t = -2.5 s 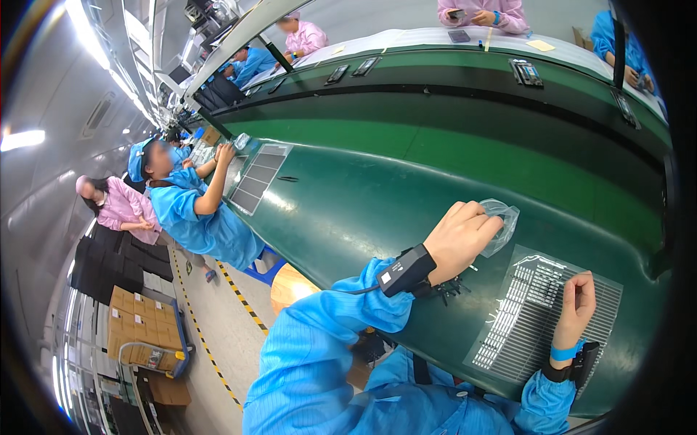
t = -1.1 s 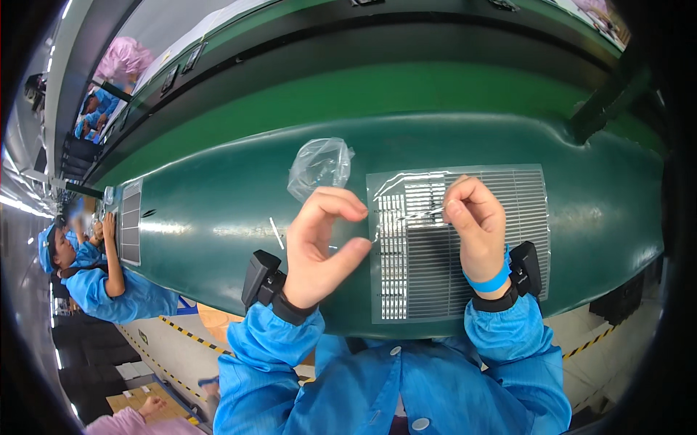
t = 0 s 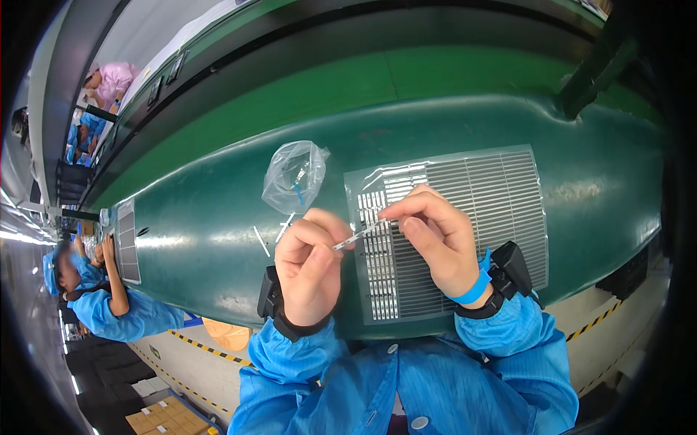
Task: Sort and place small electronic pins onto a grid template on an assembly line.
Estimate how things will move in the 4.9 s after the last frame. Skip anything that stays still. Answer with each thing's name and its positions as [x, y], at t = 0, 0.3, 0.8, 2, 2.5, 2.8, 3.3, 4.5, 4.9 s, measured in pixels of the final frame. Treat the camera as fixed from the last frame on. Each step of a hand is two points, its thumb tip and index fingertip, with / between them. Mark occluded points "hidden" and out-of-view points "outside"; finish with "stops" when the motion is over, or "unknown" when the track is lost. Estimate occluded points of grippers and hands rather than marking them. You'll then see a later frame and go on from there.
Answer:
thin white metal strip: [358, 236] [311, 249] [335, 283] [296, 303] [302, 277] [356, 265] [439, 203] [410, 226] [410, 225]
left hand: [328, 253]/[327, 258] [286, 253]/[290, 261] [295, 279]/[302, 279] [287, 296]/[297, 300] [294, 274]/[298, 282] [340, 262]/[342, 266] [370, 231]/[383, 214] [369, 247]/[387, 235] [368, 248]/[386, 234]
right hand: [401, 229]/[388, 217] [384, 226]/[375, 237] [367, 245]/[366, 275] [325, 164]/[325, 165] [340, 209]/[364, 218] [394, 253]/[403, 254] [467, 208]/[470, 214] [438, 236]/[442, 235] [437, 236]/[441, 234]

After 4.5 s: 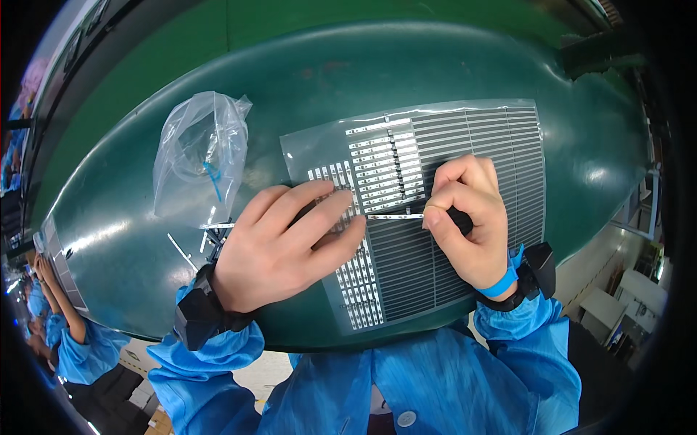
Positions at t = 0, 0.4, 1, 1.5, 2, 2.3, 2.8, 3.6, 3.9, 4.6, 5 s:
thin white metal strip: [182, 252] [182, 252] [182, 252] [182, 252] [182, 252] [182, 252] [182, 252] [182, 247] [232, 309] [323, 323] [334, 329]
left hand: [329, 240]/[354, 224] [328, 241]/[353, 222] [323, 242]/[351, 221] [323, 242]/[352, 221] [324, 239]/[362, 216] [323, 243]/[363, 217] [177, 254]/[170, 246] [169, 246]/[155, 245] [195, 313]/[177, 313] [291, 331]/[266, 325] [304, 331]/[288, 320]
right hand: [426, 218]/[432, 218] [424, 218]/[430, 217] [421, 211]/[428, 210] [420, 208]/[424, 204] [425, 199]/[437, 199] [419, 194]/[444, 195] [436, 183]/[450, 180] [443, 179]/[454, 175] [387, 298]/[385, 292] [350, 332]/[350, 328] [354, 341]/[354, 335]

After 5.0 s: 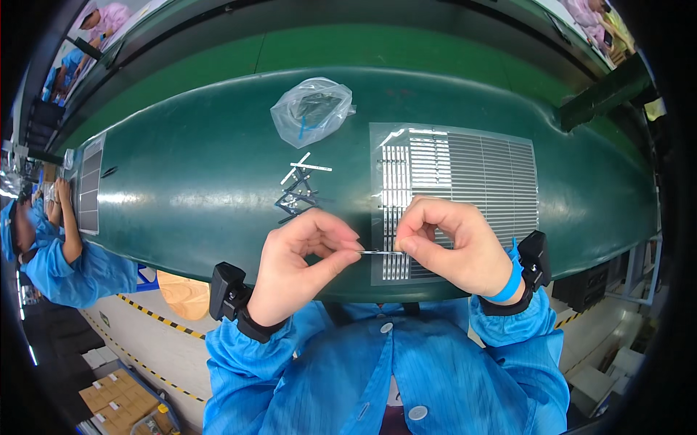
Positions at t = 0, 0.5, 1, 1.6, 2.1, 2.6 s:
thin white metal strip: [379, 252] [377, 253] [389, 282] [361, 270] [326, 250] [304, 212]
blue backing film: hidden hidden [379, 250] [348, 237] [327, 220] hidden
left hand: [353, 254]/[346, 237] [350, 261]/[339, 245] [351, 282]/[350, 269] [334, 268]/[328, 260] [315, 251]/[304, 246] [306, 232]/[297, 230]
right hand: [402, 244]/[401, 243] [404, 251]/[403, 244] [394, 227]/[395, 229] [362, 220]/[364, 214] [345, 193]/[349, 193] [336, 110]/[331, 106]

